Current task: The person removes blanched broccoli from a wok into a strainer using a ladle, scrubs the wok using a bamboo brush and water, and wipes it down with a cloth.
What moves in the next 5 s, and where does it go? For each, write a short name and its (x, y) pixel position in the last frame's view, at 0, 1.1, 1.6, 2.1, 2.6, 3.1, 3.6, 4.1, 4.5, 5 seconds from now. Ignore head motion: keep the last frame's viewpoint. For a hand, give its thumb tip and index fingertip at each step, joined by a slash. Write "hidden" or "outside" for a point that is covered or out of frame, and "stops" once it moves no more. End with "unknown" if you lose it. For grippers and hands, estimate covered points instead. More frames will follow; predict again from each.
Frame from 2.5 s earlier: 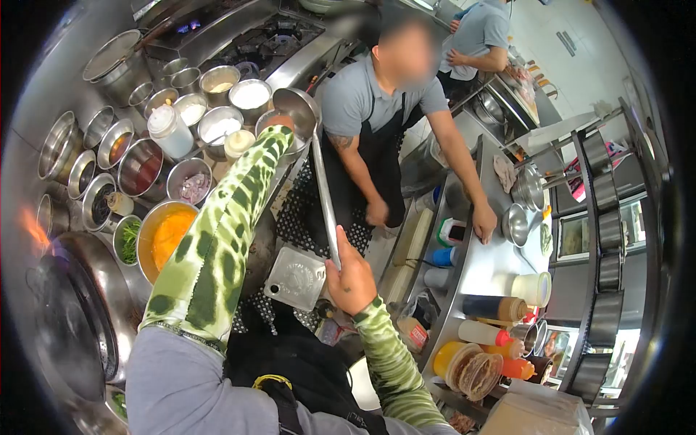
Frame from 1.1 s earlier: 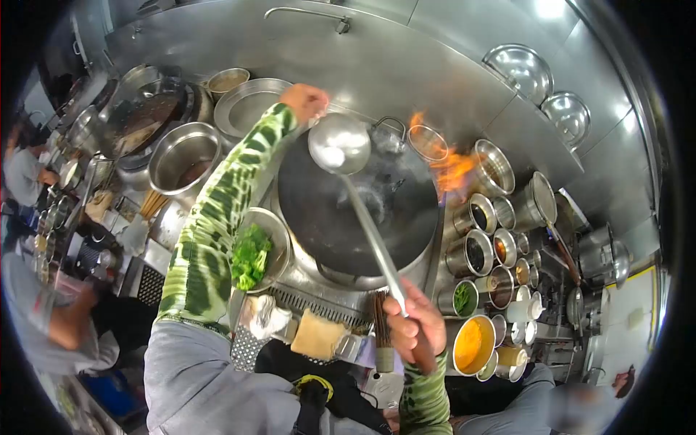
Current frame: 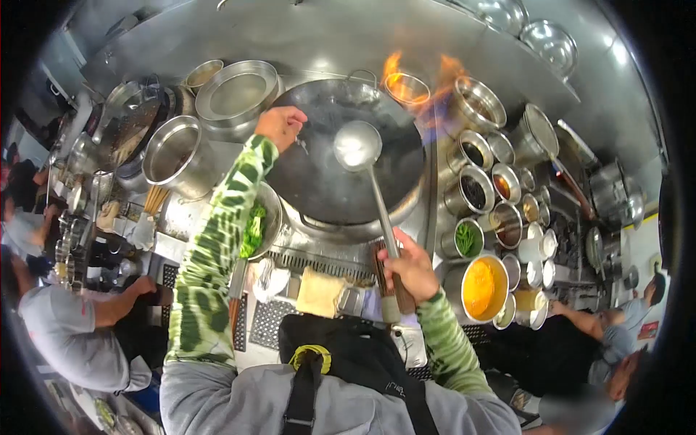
long steel ladle with wooden grip: (372, 183) (357, 200) (361, 176) (374, 201) (403, 184) (335, 244) (393, 226) (398, 288) (368, 262) (377, 351)
large black wok: (344, 152) (344, 152) (344, 152) (344, 152) (344, 152) (344, 152) (344, 152) (344, 152) (344, 152) (342, 201)
mesh strainer with wooden handle: (257, 222) (257, 222) (225, 242) (276, 164) (242, 158) (233, 240) (226, 248) stops
broccoli florets: (253, 229) (253, 229) (230, 235) (266, 152) (338, 172) (338, 172) (350, 166) (346, 179) (344, 191) (341, 220)
white cloth: (269, 281) (269, 281) (269, 281) (269, 281) (269, 281) (269, 281) (274, 292) (262, 287) (309, 264) (332, 287)
left hand: (297, 125)/(301, 121) (228, 303)/(230, 301) (226, 346)/(231, 327) (259, 302)/(257, 282) (246, 314)/(235, 288) (231, 327)/(235, 316) (274, 324)/(260, 294) (267, 325)/(262, 301) (296, 263)/(317, 272) (340, 292)/(346, 292)
right hand: (389, 260)/(392, 226) (376, 261)/(383, 224) (382, 255)/(385, 221) (377, 262)/(382, 229) (401, 262)/(411, 230) (391, 342)/(392, 307) (400, 314)/(406, 280) (405, 330)/(410, 296) (410, 352)/(413, 318) (450, 429)/(447, 407)

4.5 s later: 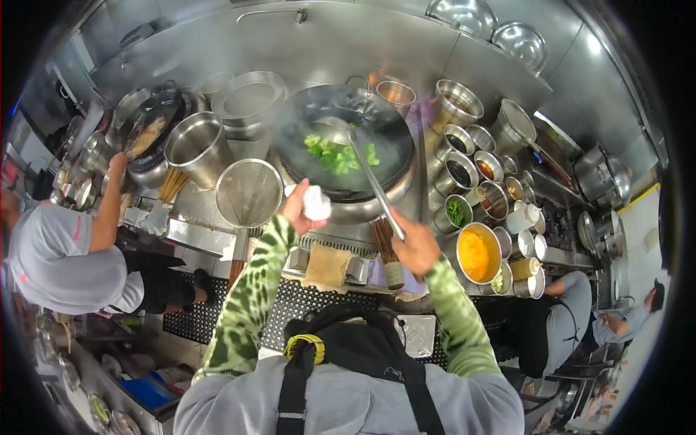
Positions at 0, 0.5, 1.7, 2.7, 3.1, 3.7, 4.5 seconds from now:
long steel ladle with wooden grip: (357, 158) (368, 206) (341, 169) (350, 193) (354, 187) (363, 172) (324, 212)
large black wok: (343, 139) (333, 161) (328, 159) (330, 157) (330, 156) (349, 158) (319, 175)
broccoli florets: (340, 154) (339, 162) (356, 129) (338, 149) (318, 140) (336, 144) (323, 178)
white cloth: (314, 202) (332, 223) (326, 221) (326, 193) (326, 197) (317, 228) (323, 243)
left hand: (306, 180)/(321, 192) (340, 205)/(344, 209) (332, 220)/(337, 219) (329, 189)/(333, 190) (331, 191)/(335, 192) (332, 237)/(328, 227) (331, 238)/(332, 242)
right hand: (399, 239)/(396, 205) (450, 296)/(438, 262) (390, 264)/(385, 230) (420, 264)/(403, 229) (391, 251)/(391, 223) (394, 205)/(389, 198) (394, 242)/(380, 251)

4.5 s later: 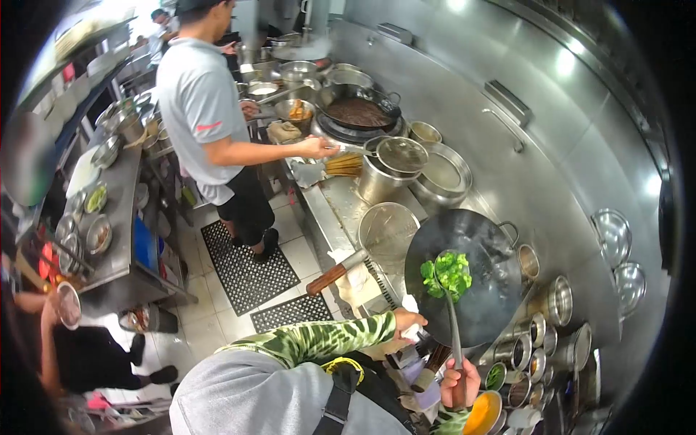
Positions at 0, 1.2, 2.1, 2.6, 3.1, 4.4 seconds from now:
long steel ladle with wooden grip: (450, 304) (273, 365) (167, 359) (149, 332) (90, 239) (94, 156)
large black wok: (463, 277) (250, 339) (167, 351) (170, 344) (166, 350) (156, 330)
broccoli florets: (447, 275) (223, 389) (128, 360) (111, 336) (70, 251) (139, 322)
white cloth: (411, 318) (253, 424) (202, 406) (208, 394) (204, 388) (194, 355)
left hand: (426, 321)/(422, 324) (264, 423)/(269, 417) (200, 399)/(204, 397) (205, 387)/(207, 385) (200, 381)/(203, 379) (190, 350)/(192, 346)
right hand: (469, 361)/(458, 358) (373, 403)/(347, 384) (208, 365)/(209, 364) (198, 329)/(196, 330) (110, 212)/(114, 221) (114, 185)/(113, 180)

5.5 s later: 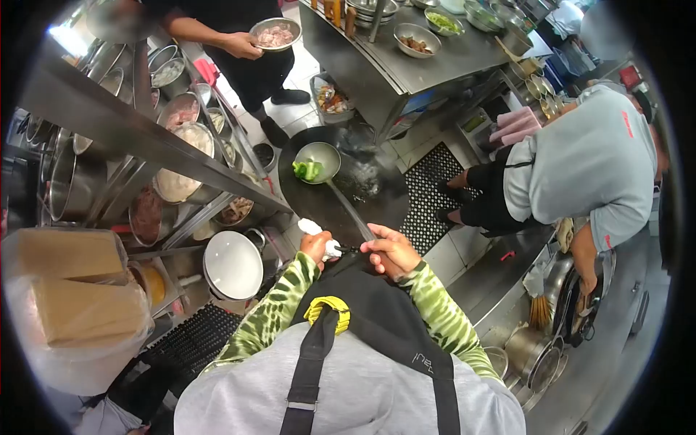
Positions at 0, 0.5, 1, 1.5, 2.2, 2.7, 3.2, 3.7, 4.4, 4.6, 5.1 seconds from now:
long steel ladle with wooden grip: (331, 188) (433, 138) (511, 18) (493, 43) (587, 294) outside outside outside outside (529, 403) outside
large black wok: (343, 183) (346, 178) (343, 166) (341, 154) (456, 173) (499, 389) outside outside stops
broccoli florets: (308, 170) (442, 82) (500, 7) hidden hidden hidden hidden hidden hidden hidden hidden
white cloth: (321, 239) (321, 230) (333, 212) (330, 215) (317, 264) (434, 378) (451, 427) outside (443, 372) stops
left hand: (329, 235)/(331, 238) (329, 223)/(331, 225) (340, 206)/(341, 207) (340, 206)/(345, 208) (324, 275)/(331, 277) (439, 390)/(430, 388) outside outside (434, 376)/(448, 379) (432, 377)/(444, 380) (427, 377)/(445, 381)
right hand: (369, 245)/(366, 226) (504, 207)/(488, 185) (507, 46)/(515, 37) (473, 99)/(480, 96) (480, 381)/(482, 377) outside outside outside outside (514, 420)/(515, 419) outside

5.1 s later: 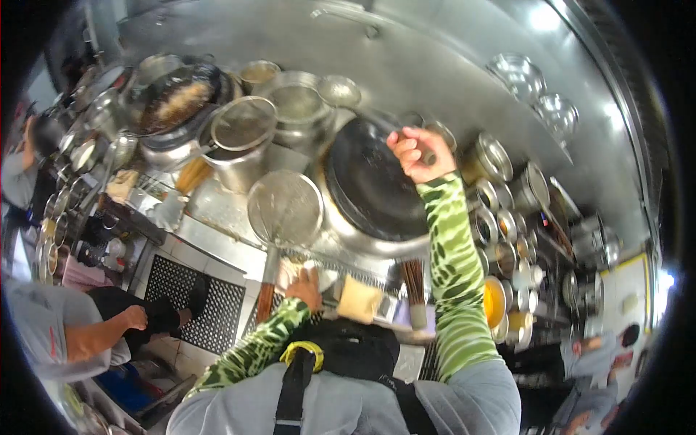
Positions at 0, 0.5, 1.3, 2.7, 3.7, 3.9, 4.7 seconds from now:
long steel ladle with wooden grip: (361, 109) (401, 211) (301, 114) (403, 211) stops
small empty steel pot: (501, 197) (501, 197) (501, 197) (501, 197) (501, 197) (501, 197) (515, 194)
left hand: (316, 294)/(312, 269) (316, 298)/(311, 268) (311, 294)/(310, 268) (373, 321)/(376, 308) (370, 290)/(373, 283) (327, 309)/(322, 303) (230, 387)/(223, 382)
right hand: (410, 130)/(399, 135) (440, 287)/(439, 264) (318, 122)/(317, 126) (395, 342)/(396, 340) (521, 215)/(521, 217) (515, 209)/(516, 213) (522, 202)/(518, 207)

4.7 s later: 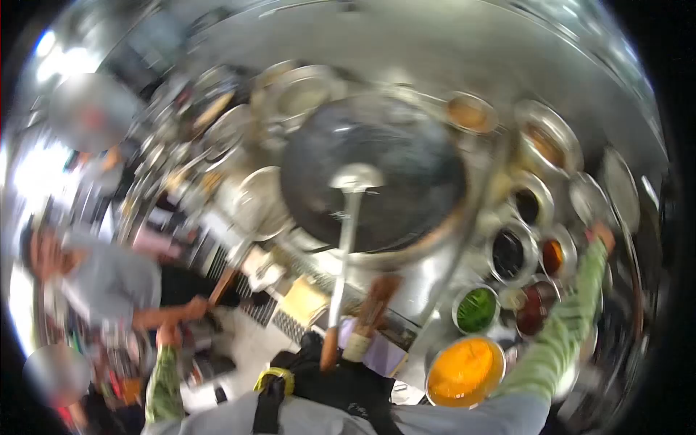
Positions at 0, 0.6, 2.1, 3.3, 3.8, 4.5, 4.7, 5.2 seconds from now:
long steel ladle with wooden grip: (349, 223) (349, 223) (349, 223) (349, 223) (349, 223) (349, 223) (350, 218) (378, 210)
small empty steel pot: (588, 202) (596, 193) (150, 157) (154, 164) (130, 168) hidden hidden hidden
left hand: (175, 327)/(174, 323) (200, 343)/(199, 338) (189, 281)/(190, 282) (181, 267)/(181, 269) (183, 324)/(185, 326) (175, 295)/(179, 288) (232, 331)/(240, 325) (335, 352)/(343, 346)
right hand: (597, 217)/(592, 224) (623, 207)/(620, 215) (153, 152)/(157, 151) (159, 158)/(163, 158) (137, 174)/(139, 174) (233, 284)/(239, 268) (315, 325)/(324, 298) (320, 350)/(347, 325)

